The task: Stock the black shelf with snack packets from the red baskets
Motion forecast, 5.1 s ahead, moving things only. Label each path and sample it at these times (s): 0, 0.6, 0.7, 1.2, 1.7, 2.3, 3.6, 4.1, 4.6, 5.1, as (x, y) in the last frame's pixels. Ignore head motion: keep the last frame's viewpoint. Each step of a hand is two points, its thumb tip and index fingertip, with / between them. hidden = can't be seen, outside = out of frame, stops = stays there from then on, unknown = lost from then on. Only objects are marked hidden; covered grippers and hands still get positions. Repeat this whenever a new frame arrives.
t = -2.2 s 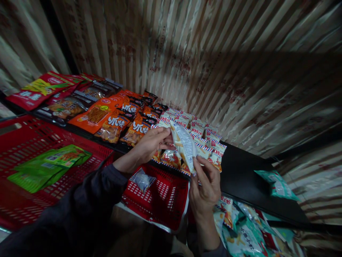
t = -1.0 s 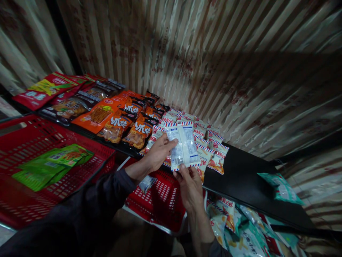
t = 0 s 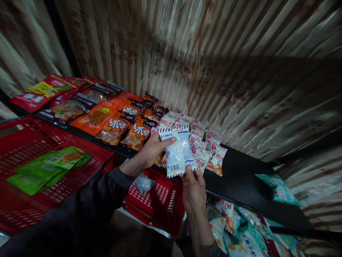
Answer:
white snack packet with striped edges: (178, 151) (170, 155) (171, 155) (170, 157) (169, 159) (185, 154) (194, 159) (212, 157) (220, 162) (215, 163)
left hand: (177, 139)/(173, 134) (169, 135)/(165, 139) (168, 134)/(164, 139) (172, 137)/(169, 142) (169, 142)/(166, 145) (175, 136)/(175, 142) (198, 169)/(193, 159) (217, 173)/(205, 152) (215, 176)/(219, 159) (216, 182)/(216, 161)
right hand: (188, 165)/(188, 164) (185, 167)/(182, 164) (186, 167)/(184, 164) (188, 174)/(184, 158) (162, 183)/(177, 156) (188, 170)/(189, 158) (205, 165)/(200, 157) (228, 169)/(228, 160) (232, 171)/(231, 165) (226, 171)/(224, 165)

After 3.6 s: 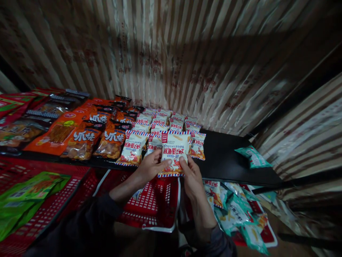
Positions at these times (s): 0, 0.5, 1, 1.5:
white snack packet with striped edges: (175, 153) (192, 146) (202, 149) (198, 150)
left hand: (175, 163)/(172, 154) (194, 161)/(182, 144) (197, 164)/(198, 146) (199, 169)/(196, 149)
right hand: (181, 157)/(179, 149) (203, 155)/(205, 146) (211, 155)/(210, 149) (207, 156)/(205, 151)

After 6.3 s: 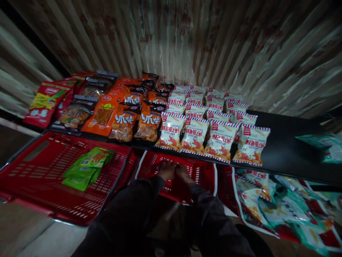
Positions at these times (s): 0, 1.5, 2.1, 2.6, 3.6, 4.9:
white snack packet with striped edges: hidden (223, 163) (234, 160) (213, 135) (211, 134) (217, 130)
left hand: (173, 178)/(176, 166) (222, 146)/(220, 140) (239, 168)/(236, 155) (218, 139)/(211, 128) (218, 143)/(211, 130) (208, 138)/(194, 120)
right hand: (172, 166)/(172, 168) (243, 148)/(234, 148) (259, 143)/(255, 154) (231, 151)/(224, 137) (219, 154)/(218, 138) (232, 156)/(231, 141)

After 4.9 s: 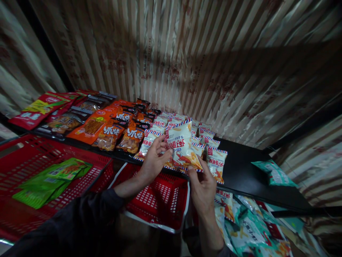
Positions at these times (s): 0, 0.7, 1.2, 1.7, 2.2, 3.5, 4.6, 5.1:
white snack packet with striped edges: (181, 146) (176, 150) (169, 146) (171, 150) (169, 149) (168, 155) (172, 149) (171, 150)
left hand: (173, 151)/(167, 137) (169, 140)/(173, 142) (154, 130)/(158, 134) (157, 133)/(161, 136) (159, 133)/(161, 135) (161, 134)/(161, 142) (163, 135)/(164, 135) (164, 136)/(167, 138)
right hand: (189, 166)/(192, 155) (187, 172)/(184, 158) (183, 168)/(186, 157) (175, 167)/(176, 168) (183, 163)/(184, 164) (189, 165)/(193, 169) (183, 175)/(180, 172) (170, 176)/(164, 174)

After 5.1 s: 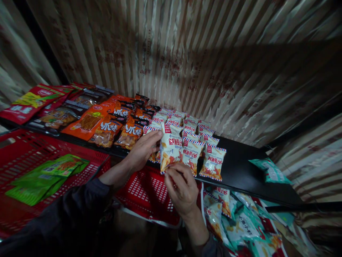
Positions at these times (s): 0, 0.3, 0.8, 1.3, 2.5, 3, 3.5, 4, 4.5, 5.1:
white snack packet with striped edges: (171, 147) (175, 147) (175, 146) (178, 151) (179, 151) (176, 151) (173, 151) (179, 150) (185, 150) (167, 150)
left hand: (164, 133)/(167, 135) (177, 151)/(176, 132) (177, 150)/(174, 136) (178, 152)/(178, 138) (181, 156)/(179, 143) (180, 154)/(178, 144) (175, 153)/(172, 144) (176, 154)/(173, 145) (176, 158)/(174, 147) (159, 146)/(160, 137)
right hand: (169, 174)/(164, 172) (168, 172)/(162, 171) (165, 174)/(162, 171) (185, 162)/(190, 150) (184, 158)/(188, 149) (182, 158)/(185, 150) (178, 157)/(181, 149) (186, 155)/(188, 149) (188, 155)/(193, 150) (171, 152)/(178, 148)

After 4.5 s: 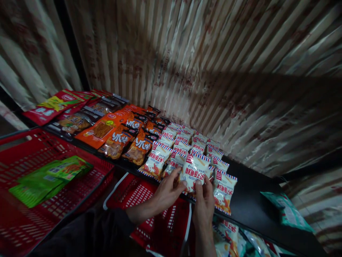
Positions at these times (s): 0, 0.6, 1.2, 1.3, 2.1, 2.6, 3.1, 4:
white snack packet with striped edges: (194, 173) (175, 171) (175, 169) (176, 171) (179, 174) (184, 177) (169, 177) (173, 180)
left hand: (184, 182)/(183, 168) (168, 166)/(169, 155) (157, 156)/(162, 149) (158, 156)/(163, 150) (170, 153)/(173, 145) (171, 153)/(172, 145) (153, 170)/(152, 156) (154, 169)/(154, 156)
right hand: (198, 181)/(202, 173) (179, 174)/(186, 168) (179, 170)/(184, 164) (181, 171)/(182, 166) (186, 177)/(184, 174) (189, 180)/(187, 180) (171, 183)/(170, 178) (174, 187)/(183, 176)

